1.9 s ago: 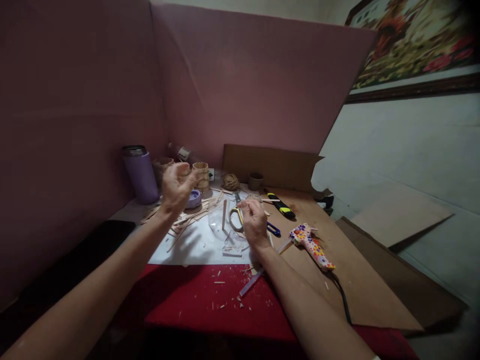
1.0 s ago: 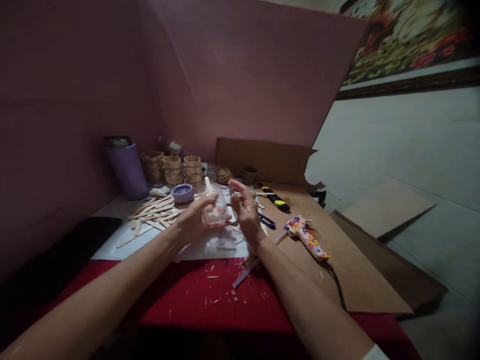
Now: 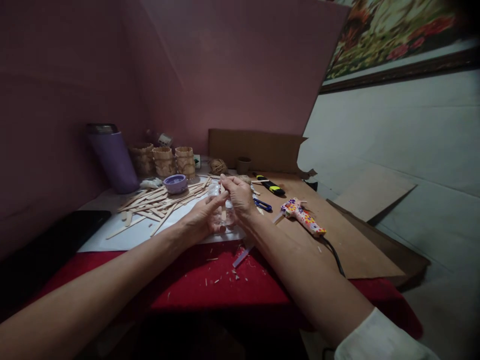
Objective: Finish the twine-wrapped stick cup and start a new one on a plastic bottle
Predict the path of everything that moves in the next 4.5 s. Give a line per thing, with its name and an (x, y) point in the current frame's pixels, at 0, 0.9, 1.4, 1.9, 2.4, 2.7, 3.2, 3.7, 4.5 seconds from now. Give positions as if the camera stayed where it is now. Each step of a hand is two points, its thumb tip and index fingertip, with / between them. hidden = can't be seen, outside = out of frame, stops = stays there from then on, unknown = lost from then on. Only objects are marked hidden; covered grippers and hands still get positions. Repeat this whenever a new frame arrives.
clear plastic bottle base with a glued stick: (219, 207) (218, 208) (218, 207) (202, 193) (188, 182) (191, 183) (201, 197) (201, 198) (200, 191)
left hand: (232, 191)/(232, 197) (233, 193)/(229, 198) (233, 194)/(230, 195) (204, 173)/(209, 182) (199, 170)/(187, 170) (208, 182)/(189, 173) (214, 191)/(194, 178) (191, 173)/(190, 176) (216, 193)/(196, 180)
right hand: (218, 171)/(222, 183) (216, 173)/(221, 184) (217, 172)/(221, 184) (219, 172)/(216, 175) (202, 184)/(211, 176) (220, 175)/(222, 176) (228, 170)/(222, 178) (234, 170)/(220, 180) (233, 171)/(219, 183)

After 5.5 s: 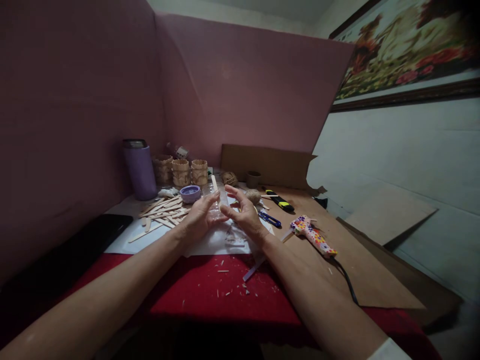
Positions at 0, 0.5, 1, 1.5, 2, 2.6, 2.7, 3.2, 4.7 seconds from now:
clear plastic bottle base with a glued stick: (215, 202) (215, 203) (215, 203) (216, 203) (217, 204) (222, 206) (222, 206) (224, 209) hidden
left hand: (222, 191)/(226, 193) (223, 192)/(226, 195) (225, 194)/(229, 194) (226, 194)/(229, 195) (227, 195)/(231, 196) (223, 191)/(232, 197) (224, 192)/(232, 196) (229, 198)/(233, 199) unknown
right hand: (220, 205)/(222, 188) (218, 207)/(222, 188) (222, 200)/(224, 186) (219, 204)/(223, 187) (219, 205)/(224, 187) (235, 189)/(227, 188) (234, 189)/(227, 188) (229, 192)/(226, 189) (221, 204)/(218, 207)

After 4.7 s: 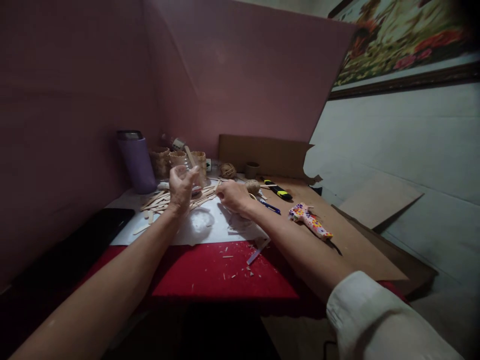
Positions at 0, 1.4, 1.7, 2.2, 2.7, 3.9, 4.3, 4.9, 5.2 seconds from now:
clear plastic bottle base with a glued stick: hidden (218, 196) (223, 200) (225, 204) (227, 205) (229, 203) (228, 204) (223, 198) (213, 193)
wooden popsicle stick: hidden (234, 192) (234, 194) (234, 198) (235, 196) (236, 197) (235, 197) (229, 192) (217, 185)
right hand: (221, 195)/(219, 198) (235, 178)/(239, 172) (234, 179)/(236, 176) (234, 179)/(235, 178) (233, 178)/(234, 178) (230, 176)/(232, 187) (229, 176)/(231, 186) (236, 171)/(230, 179) (228, 183)/(227, 184)

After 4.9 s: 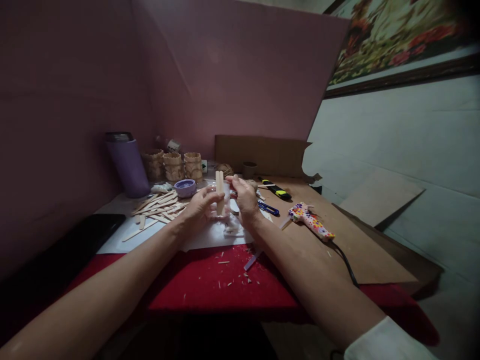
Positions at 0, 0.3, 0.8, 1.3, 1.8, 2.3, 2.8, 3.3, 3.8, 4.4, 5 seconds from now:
clear plastic bottle base with a glued stick: (217, 200) (208, 195) (202, 191) (192, 179) (200, 187) (204, 187) (162, 166) (163, 160) (182, 169) (195, 176) (205, 184)
wooden popsicle stick: (222, 193) (210, 186) (209, 182) (223, 192) (218, 209) (218, 209) hidden hidden hidden hidden (255, 221)
small bunch of popsicle sticks: hidden hidden hidden hidden hidden hidden (183, 209) (170, 216) (208, 208) stops
left hand: (228, 194)/(223, 189) (216, 187)/(211, 186) (216, 184)/(203, 179) (205, 175)/(185, 172) (210, 177)/(198, 175) (214, 178)/(202, 175) (174, 154)/(156, 154) (172, 153)/(155, 146) (194, 162)/(174, 156) (208, 174)/(189, 165) (219, 182)/(201, 169)
right hand: (230, 171)/(225, 180) (223, 183)/(221, 185) (212, 193)/(216, 193) (224, 198)/(225, 196) (243, 172)/(244, 181) (300, 224)/(307, 222) (282, 205)/(287, 204) (180, 212)/(180, 213) (224, 199)/(219, 197) (224, 188)/(224, 191) (268, 214)/(265, 216)

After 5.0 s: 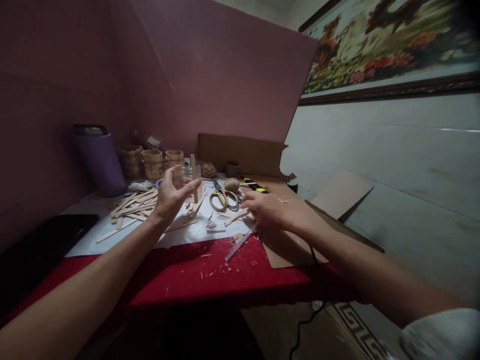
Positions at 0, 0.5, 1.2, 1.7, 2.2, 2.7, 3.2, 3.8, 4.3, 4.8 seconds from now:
clear plastic bottle base with a glued stick: (188, 182) (182, 184) (187, 183) (188, 184) (185, 183) (196, 188) (200, 193) stops
floral hot glue gun: hidden hidden hidden (282, 211) (294, 196) (255, 200) (235, 199) (222, 201) stops
wooden popsicle stick: (236, 217) (221, 206) (210, 225) stops
left hand: (201, 181)/(184, 168) (190, 172)/(182, 172) (194, 176)/(190, 176) (193, 176)/(189, 176) (192, 176)/(187, 174) (199, 181)/(201, 183) (202, 185)/(208, 186) (206, 185)/(210, 188) stops
right hand: (248, 210)/(245, 212) (229, 209)/(230, 214) (222, 170)/(227, 181) (280, 222)/(283, 217) (290, 194)/(296, 206) (255, 218)/(265, 228) (233, 217)/(245, 232) (223, 218)/(238, 230) (221, 219)/(232, 229) (221, 220)/(229, 228)

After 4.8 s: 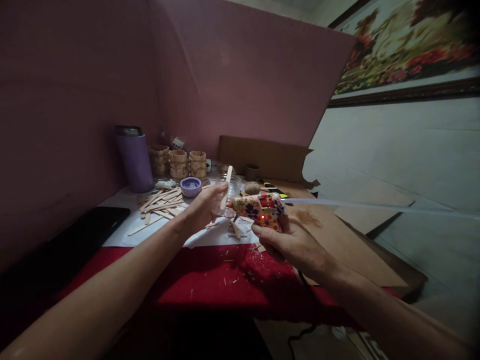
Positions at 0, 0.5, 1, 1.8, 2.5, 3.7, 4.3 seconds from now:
floral hot glue gun: (262, 209) (261, 210) (261, 210) (263, 210) (265, 207) (267, 202) (269, 199)
right hand: (249, 224)/(257, 234) (249, 223)/(260, 236) (250, 225)/(258, 234) (252, 224)/(257, 234) (252, 221)/(259, 233) (253, 216)/(265, 227) (254, 211)/(263, 223)

